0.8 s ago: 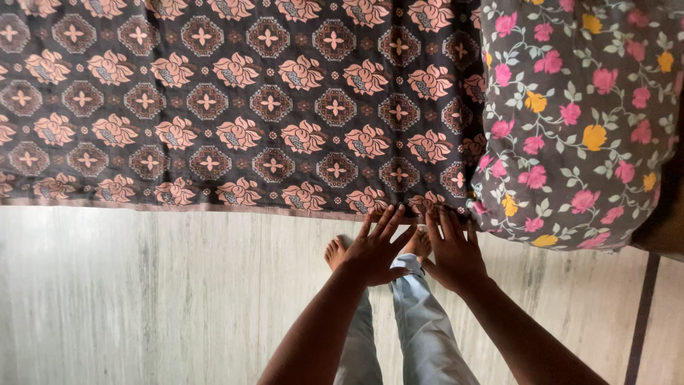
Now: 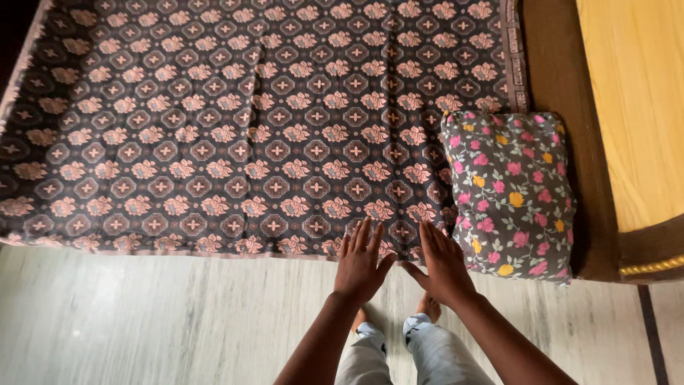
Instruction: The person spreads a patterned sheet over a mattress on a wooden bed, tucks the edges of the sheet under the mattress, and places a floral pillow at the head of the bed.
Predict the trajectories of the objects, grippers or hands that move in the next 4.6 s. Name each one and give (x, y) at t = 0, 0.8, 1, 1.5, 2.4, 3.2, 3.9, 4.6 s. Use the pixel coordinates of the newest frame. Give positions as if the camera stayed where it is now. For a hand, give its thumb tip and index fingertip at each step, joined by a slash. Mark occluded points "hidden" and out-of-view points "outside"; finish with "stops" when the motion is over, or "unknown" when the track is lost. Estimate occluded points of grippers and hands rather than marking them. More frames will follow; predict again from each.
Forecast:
left hand: (394, 254)/(378, 222) (371, 293)/(333, 264) (368, 318)/(322, 298) outside outside outside outside outside
right hand: (405, 264)/(425, 223) (429, 277)/(436, 221) (428, 291)/(425, 235) (362, 356)/(327, 303) outside outside outside outside

